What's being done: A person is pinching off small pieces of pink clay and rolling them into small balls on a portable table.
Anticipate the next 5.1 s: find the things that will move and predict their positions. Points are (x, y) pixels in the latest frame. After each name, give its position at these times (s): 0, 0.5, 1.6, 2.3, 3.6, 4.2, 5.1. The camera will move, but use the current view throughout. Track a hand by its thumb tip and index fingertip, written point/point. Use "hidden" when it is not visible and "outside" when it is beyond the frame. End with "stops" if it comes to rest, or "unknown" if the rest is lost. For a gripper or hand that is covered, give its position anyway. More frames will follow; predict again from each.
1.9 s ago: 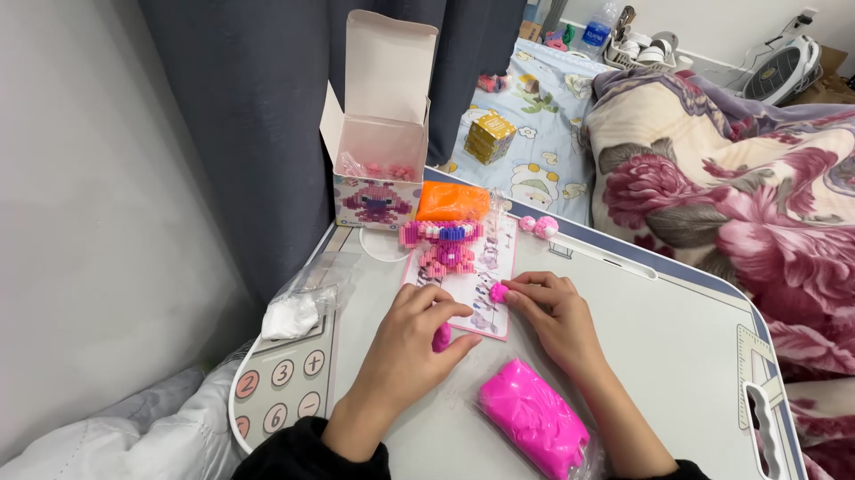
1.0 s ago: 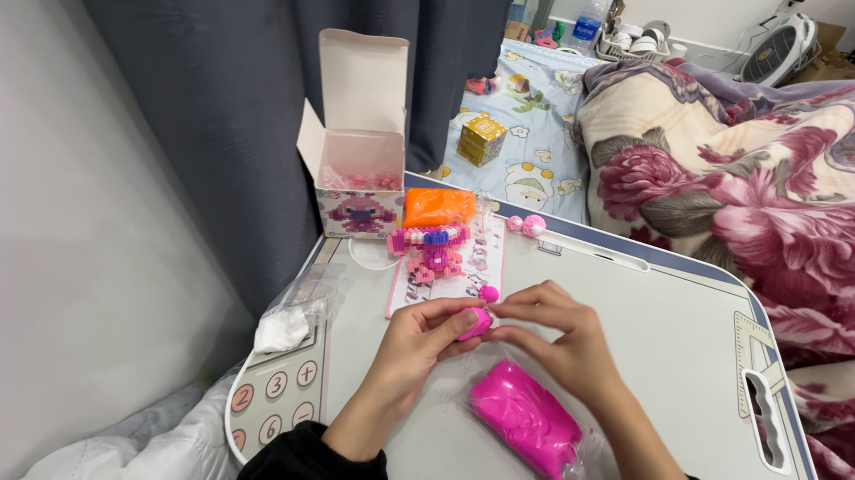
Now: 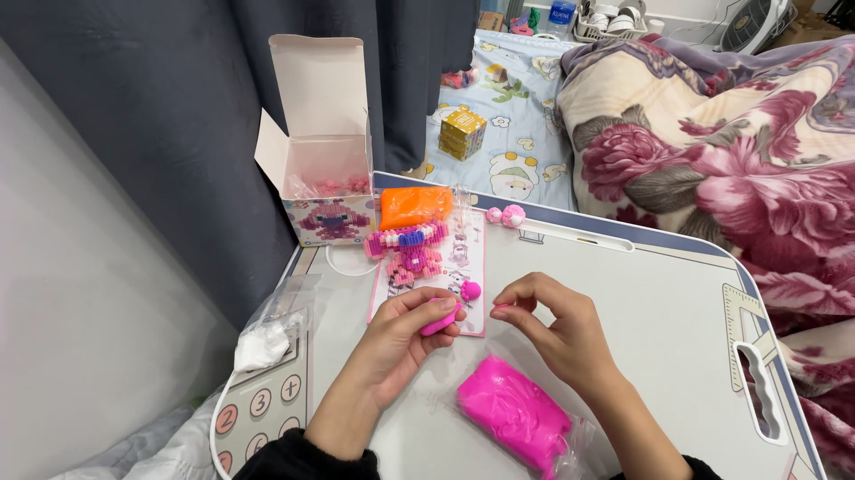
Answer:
tiny pink clay bead: (502, 308) (502, 302) hidden (471, 272) stops
left hand: (452, 304)/(457, 300) (443, 300)/(447, 295) (437, 296)/(445, 293) (438, 296)/(446, 293) (445, 306)/(445, 294) (442, 304)/(439, 291) (446, 302)/(460, 304)
right hand: (497, 310)/(499, 311) (503, 308)/(496, 294) (482, 267)/(465, 262) (483, 269)/(473, 254) (457, 315)/(448, 294) (496, 261)/(499, 284) (458, 311)/(448, 293)

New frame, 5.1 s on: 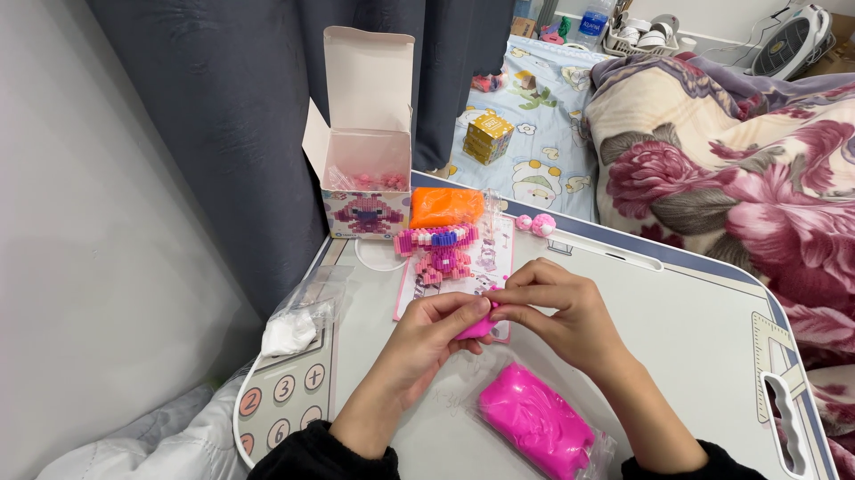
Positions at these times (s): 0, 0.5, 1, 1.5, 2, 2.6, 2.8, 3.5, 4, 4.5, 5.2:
tiny pink clay bead: hidden hidden hidden (541, 257) (535, 263) (520, 260) (502, 266) stops
left hand: (485, 304)/(497, 308) (482, 309)/(490, 306) (483, 306)/(485, 309) (476, 301)/(479, 302) (474, 303)/(478, 303) (475, 302)/(480, 302) (475, 301)/(480, 302) (474, 302)/(480, 303) (477, 303)/(486, 297) (478, 306)/(486, 300) (477, 307)/(473, 294)
right hand: (497, 315)/(488, 296) (490, 317)/(484, 301) (492, 311)/(486, 302) (548, 255)/(531, 252) (542, 265)/(534, 266) (526, 265)/(521, 261) (510, 271)/(500, 262) (514, 269)/(502, 260) (509, 287)/(499, 274) (488, 311)/(481, 295) (493, 314)/(487, 294)

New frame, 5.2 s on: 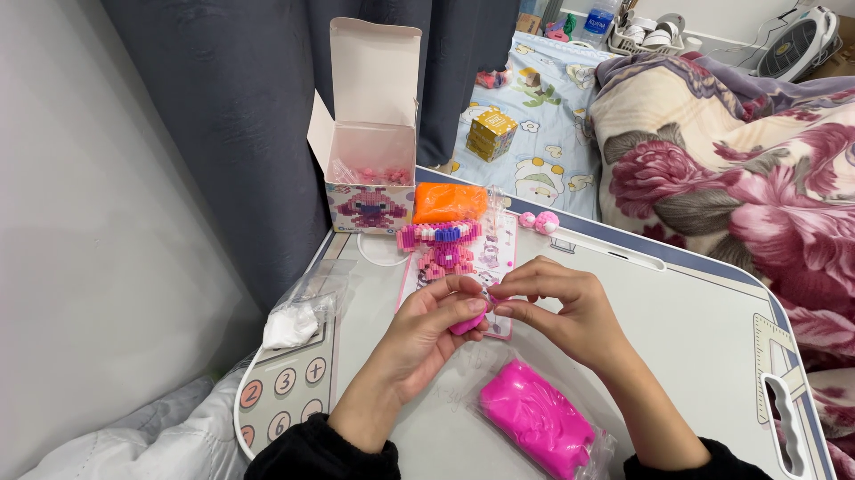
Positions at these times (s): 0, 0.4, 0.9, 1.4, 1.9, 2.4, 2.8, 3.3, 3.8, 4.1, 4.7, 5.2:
tiny pink clay bead: hidden hidden hidden (536, 272) (544, 275) (546, 275) (557, 266) (522, 249) (508, 252) stops
left hand: (481, 304)/(477, 291) (486, 305)/(481, 294) (484, 305)/(482, 296) (481, 304)/(477, 296) (481, 304)/(477, 298) (492, 312)/(489, 304) (490, 313)/(490, 303) (482, 306)/(484, 298) (480, 306)/(484, 299) (479, 305)/(483, 299) (476, 301)/(476, 294) (481, 303)/(481, 291)
right hand: (498, 311)/(491, 292) (493, 317)/(488, 298) (538, 269)/(539, 296) (542, 274)/(523, 269) (544, 283)/(533, 263) (546, 277)/(534, 267) (555, 273)/(556, 262) (524, 255)/(521, 241) (522, 260)/(511, 250) (526, 258)/(515, 248) (534, 258)/(527, 248) (500, 306)/(496, 288)

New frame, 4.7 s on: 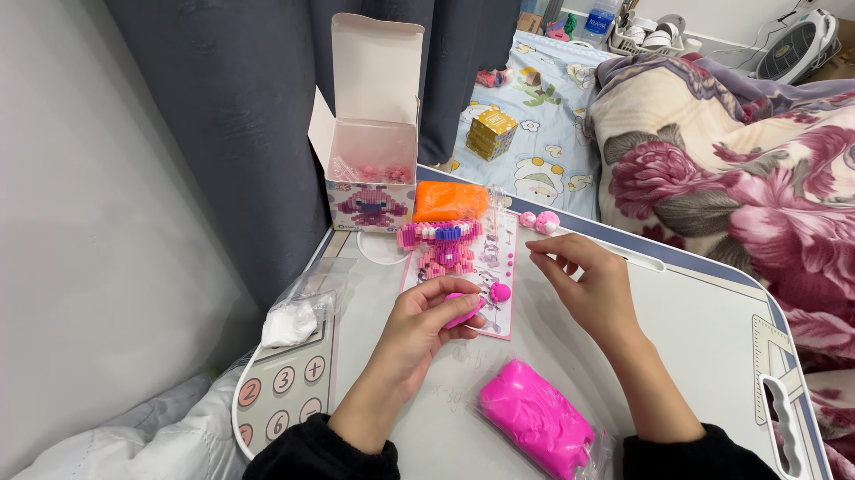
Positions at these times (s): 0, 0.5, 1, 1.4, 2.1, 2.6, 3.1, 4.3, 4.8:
pink clay lump: (464, 309) (466, 312) (469, 315) (465, 313) (467, 315) (468, 314) (467, 313) hidden (489, 357)
tiny pink clay bead: hidden hidden hidden hidden hidden (519, 287) (558, 268) hidden (452, 321)
left hand: (477, 300)/(477, 293) (482, 302)/(482, 291) (486, 308)/(483, 295) (482, 303)/(481, 290) (483, 303)/(483, 292) (482, 302)/(483, 292) (480, 301)/(479, 290) (423, 249)/(486, 236) (398, 249)/(459, 227)
right hand: (536, 258)/(528, 247) (501, 306)/(498, 287) (492, 312)/(489, 304) (537, 273)/(531, 293) (493, 308)/(488, 300) (526, 289)/(526, 282) (561, 266)/(547, 267) (471, 334)/(462, 325) (476, 335)/(456, 318)

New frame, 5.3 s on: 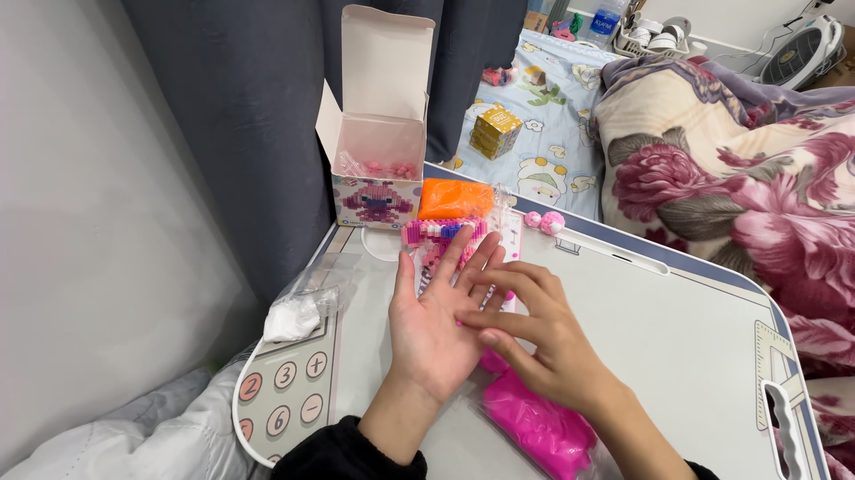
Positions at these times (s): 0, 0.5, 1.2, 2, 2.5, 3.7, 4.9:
bumpy pink clay ball: (508, 293) (508, 293) (513, 292) (542, 289) (540, 288) (530, 289) (526, 292)
tiny pink clay bead: (514, 253) (514, 253) (514, 253) (514, 253) (514, 253) (514, 253) (556, 288)
tiny pink clay bead: (458, 321) (508, 306) (567, 287) (552, 287) hidden hidden hidden
left hand: (406, 248)/(469, 228) (442, 251)/(474, 232) (520, 300)/(499, 291) (550, 305)/(543, 272) (548, 303)/(539, 272) (541, 301)/(534, 280) (537, 317)/(519, 259)
right hand: (486, 331)/(458, 318) (496, 317)/(493, 307) (572, 286)/(563, 282) (559, 287)/(552, 278) (556, 291)/(549, 278) (548, 302)/(541, 284) (555, 287)/(553, 283)

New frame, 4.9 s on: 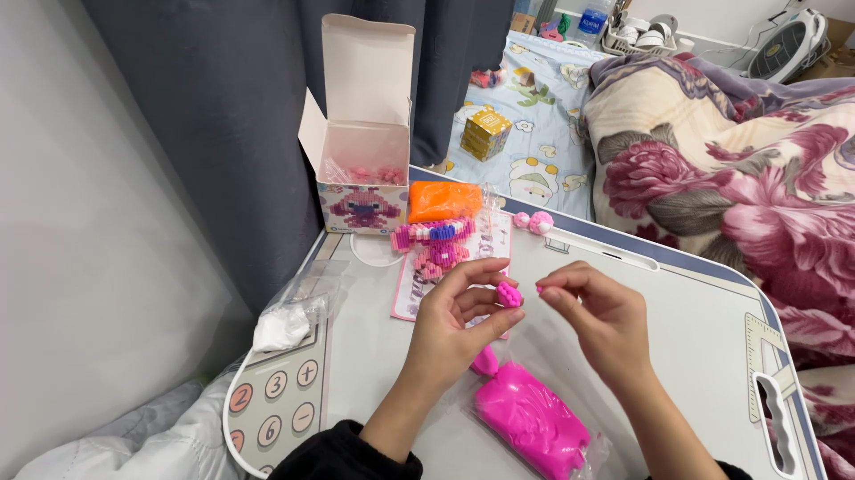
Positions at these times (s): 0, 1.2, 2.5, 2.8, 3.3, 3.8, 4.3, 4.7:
tiny pink clay bead: hidden hidden (534, 279) (524, 300) hidden hidden hidden hidden
tiny pink clay bead: (541, 289) (524, 303) hidden hidden hidden hidden hidden hidden
left hand: (522, 320)/(504, 262) (523, 317)/(510, 272) (518, 321)/(502, 282) (518, 320)/(507, 289) (516, 318)/(507, 288) (516, 318)/(506, 289) (522, 326)/(511, 291) (517, 322)/(506, 284)
right hand: (540, 289)/(539, 284) (530, 311)/(524, 298) (538, 275)/(534, 278) (532, 302)/(531, 298) (523, 307)/(521, 297) (526, 309)/(523, 301) (532, 302)/(529, 300) (540, 263)/(538, 253)

